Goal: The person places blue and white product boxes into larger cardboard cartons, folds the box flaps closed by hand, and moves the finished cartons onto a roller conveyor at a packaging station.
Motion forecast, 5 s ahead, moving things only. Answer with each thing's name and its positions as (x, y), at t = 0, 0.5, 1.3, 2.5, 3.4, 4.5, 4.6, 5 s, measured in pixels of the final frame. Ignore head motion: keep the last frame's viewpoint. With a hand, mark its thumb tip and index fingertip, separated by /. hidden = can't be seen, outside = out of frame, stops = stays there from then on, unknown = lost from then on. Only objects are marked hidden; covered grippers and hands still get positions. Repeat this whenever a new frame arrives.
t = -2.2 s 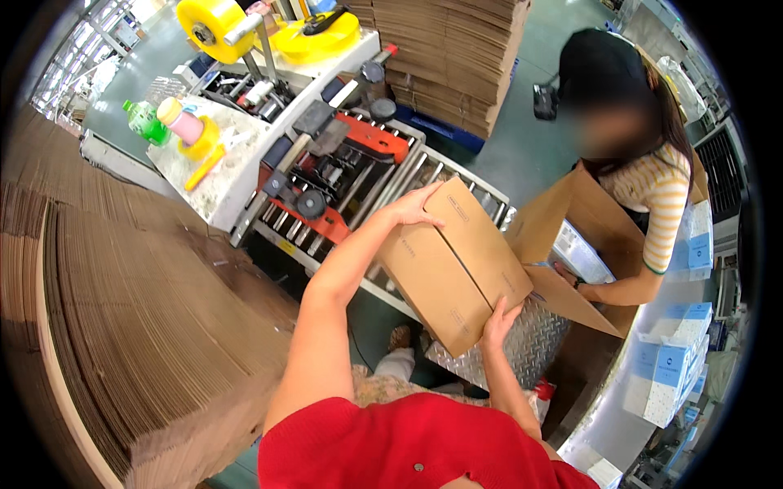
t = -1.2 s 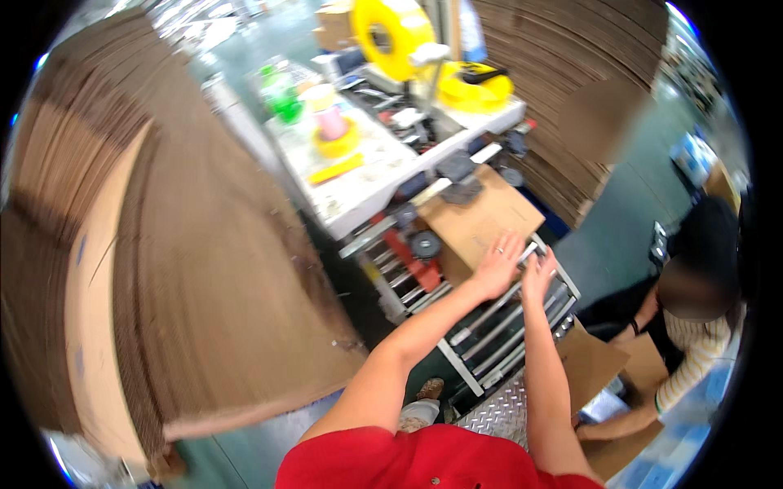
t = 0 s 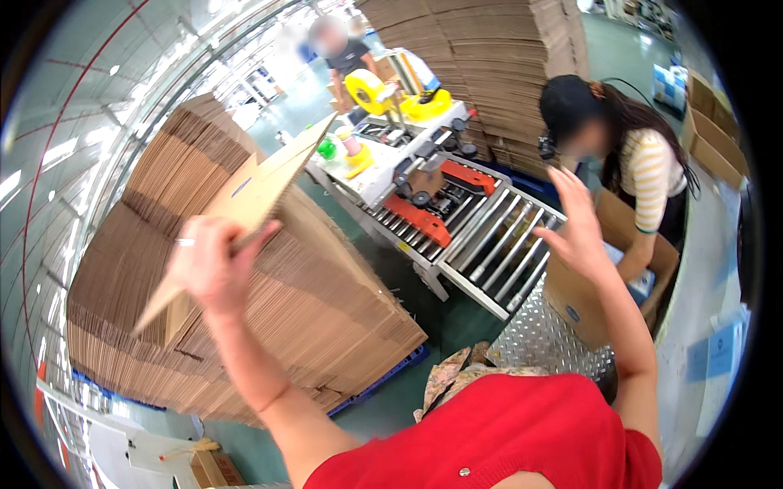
brown cardboard carton: (248, 205) (383, 175) (546, 280) (552, 280) (572, 321) (519, 230) (520, 239) (566, 278)
left hand: (263, 226)/(231, 237) (152, 71)/(164, 65) (532, 238)/(523, 238) (522, 288)/(510, 279) (517, 257)/(515, 249) (549, 240)/(556, 231) (576, 264)/(582, 259) (519, 236)/(518, 213)
right hand: (542, 230)/(552, 175) (556, 237)/(579, 222) (596, 326)/(607, 304) (558, 294)/(575, 305) (624, 320)/(641, 306) (631, 324)/(613, 323) (620, 295)/(617, 301) (621, 307)/(637, 275)

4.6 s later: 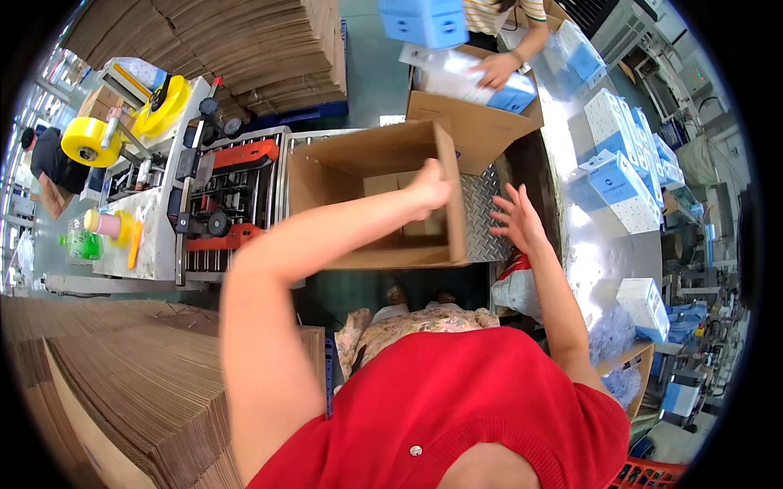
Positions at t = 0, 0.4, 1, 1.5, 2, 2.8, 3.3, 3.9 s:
brown cardboard carton: (377, 196) (441, 199) (421, 196) (459, 247) stops
blue and white product pack: (621, 189) (621, 189) (621, 189) (626, 201) (584, 202) (496, 223) (492, 246) (504, 252)
blue and white product pack: hidden hidden hidden (644, 163) (633, 164) (619, 213) (468, 218) (504, 226)
blue and white product pack: hidden hidden hidden (652, 145) (652, 145) (652, 145) (652, 145) (623, 209)
left hand: (458, 186)/(456, 174) (365, 189)/(348, 165) (336, 211)/(339, 219) (385, 215)/(378, 204) (577, 220)/(597, 193) (493, 237)/(491, 208) (460, 293)/(456, 279) (513, 293)/(513, 299)
right hand: (521, 190)/(506, 189) (511, 191)/(514, 156) (489, 207)/(490, 208) (608, 203)/(619, 176) (621, 172)/(641, 165) (625, 229)/(639, 209) (503, 228)/(498, 198) (603, 185)/(623, 177)

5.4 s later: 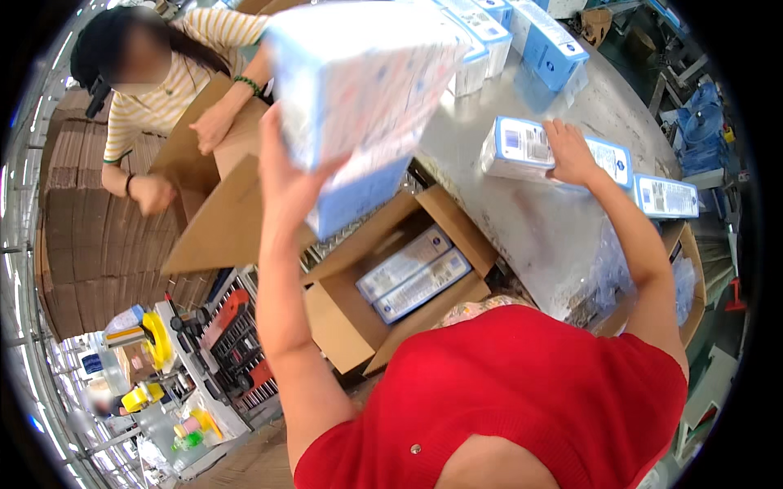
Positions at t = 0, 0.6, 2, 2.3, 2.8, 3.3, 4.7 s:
blue and white product pack: (361, 104) (418, 313) (422, 299) stops
blue and white product pack: (557, 153) (318, 304) (394, 253) (394, 253) (394, 253) (394, 253) hidden
blue and white product pack: (547, 43) (547, 43) (547, 43) (547, 43) (521, 43) (500, 138) (332, 354)
blue and white product pack: hidden hidden hidden hidden (542, 8) (542, 8) (361, 267)
left hand: (350, 159)/(299, 110) (425, 295)/(418, 270) (412, 278)/(406, 262) (387, 268)/(383, 259) (399, 253)/(393, 240) (504, 169)/(505, 116) (368, 332)/(349, 321)
right hand: (549, 171)/(544, 127) (377, 305)/(352, 254) (605, 217)/(613, 218) (483, 228)/(483, 223) (537, 66)/(549, 34) (538, 96)/(531, 60) (394, 231)/(373, 231)

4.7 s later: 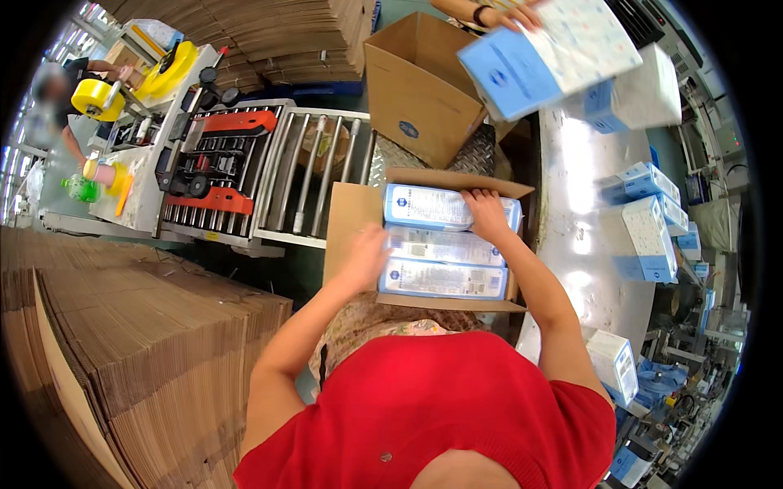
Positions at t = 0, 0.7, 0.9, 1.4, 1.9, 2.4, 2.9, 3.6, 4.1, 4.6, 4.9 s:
brown cardboard carton: (422, 244) (418, 223) (418, 220) (396, 219) (387, 207) (298, 137) (245, 136) (185, 169) (185, 169) hidden hidden
brown cardboard carton: (71, 391) (71, 391) (71, 391) (71, 391) (71, 391) (71, 391) (71, 391) (65, 416) (82, 452) hidden (396, 195)
blue and white product pack: (450, 208) (419, 192) (419, 192) (419, 192) hidden hidden hidden hidden hidden hidden hidden
left hand: (391, 256)/(386, 231) (392, 264)/(386, 214) (387, 291)/(384, 244) (358, 235)/(318, 214) (357, 189)/(339, 168) (277, 124)/(262, 107) (275, 129)/(262, 114) (85, 365)/(80, 382) (93, 380)/(105, 414) unknown
right hand: (476, 214)/(464, 197) (498, 219)/(513, 219) (505, 221)/(507, 224) (448, 164)/(453, 156) (454, 205)/(471, 190) (354, 133)/(376, 119) (290, 125)/(309, 109) (411, 158)/(411, 161) (390, 142)/(384, 131) (370, 141)/(421, 91) (499, 159)/(529, 145)

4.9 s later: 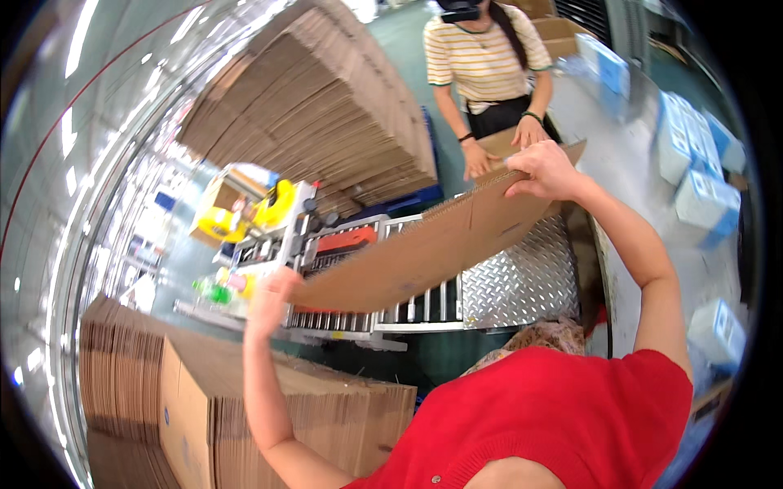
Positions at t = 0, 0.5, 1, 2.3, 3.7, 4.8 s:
brown cardboard carton: (434, 238) (496, 262) (486, 271) (535, 268) (490, 277) (512, 297)
blue and white product pack: hidden hidden hidden (714, 215) (714, 215) (650, 211)
blue and white product pack: hidden hidden hidden hidden (707, 183) (718, 218)
left hand: (295, 277)/(300, 282) (449, 263)/(451, 266) (416, 291)/(398, 291) (445, 279)/(438, 280) (419, 301)/(404, 284) (636, 239)/(652, 212)
right hand: (514, 196)/(528, 175) (549, 234)/(543, 206) (544, 206)/(559, 220) (582, 210)/(590, 205) (573, 268)/(577, 257) (712, 218)/(709, 197)

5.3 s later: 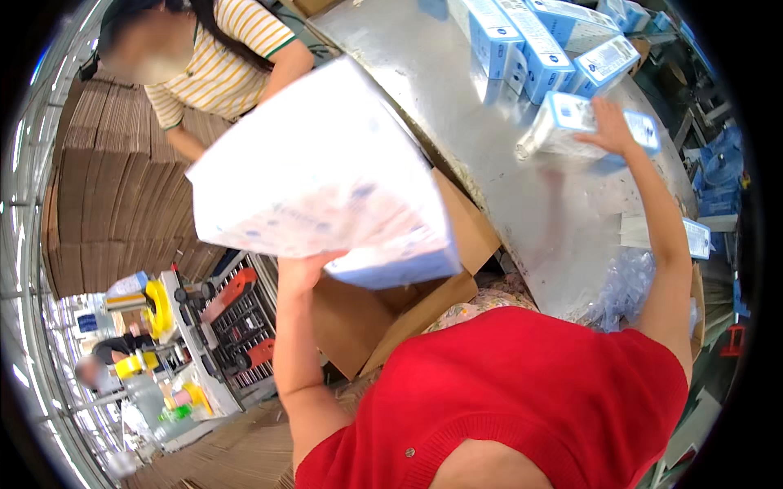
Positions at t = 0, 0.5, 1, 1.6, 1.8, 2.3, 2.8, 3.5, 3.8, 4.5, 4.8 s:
blue and white product pack: (324, 177) (404, 287) (416, 288) (433, 290) (433, 290) (433, 290) (433, 290) hidden hidden hidden hidden
blue and white product pack: (590, 128) (448, 181) (331, 310) (427, 261) (427, 261) (427, 261) (427, 261) hidden hidden hidden hidden
blue and white product pack: (602, 65) (602, 65) (602, 65) (602, 65) (602, 65) (599, 126) (524, 167) (415, 266) (421, 293) (423, 313) (423, 313)
blue and white product pack: hidden hidden hidden hidden (600, 45) (600, 45) (598, 108) (502, 76) (338, 197) (397, 256) (401, 247)
left hand: (350, 246)/(335, 217) (421, 296)/(409, 270) (429, 327)/(415, 302) (431, 303)/(425, 285) (429, 282)/(424, 267) (552, 177)/(552, 133) (497, 181)/(518, 141) (387, 294)/(360, 258) (435, 299)/(422, 278) (402, 300)/(387, 276) (399, 287)/(387, 268)
right hand: (587, 145)/(589, 100) (496, 198)/(475, 147) (357, 306)/(316, 295) (416, 266)/(412, 262) (498, 143)/(491, 136) (580, 132)/(566, 106) (591, 120)/(586, 70) (539, 116)/(549, 64) (417, 226)/(408, 145) (416, 270)/(398, 256) (412, 270)/(411, 262)

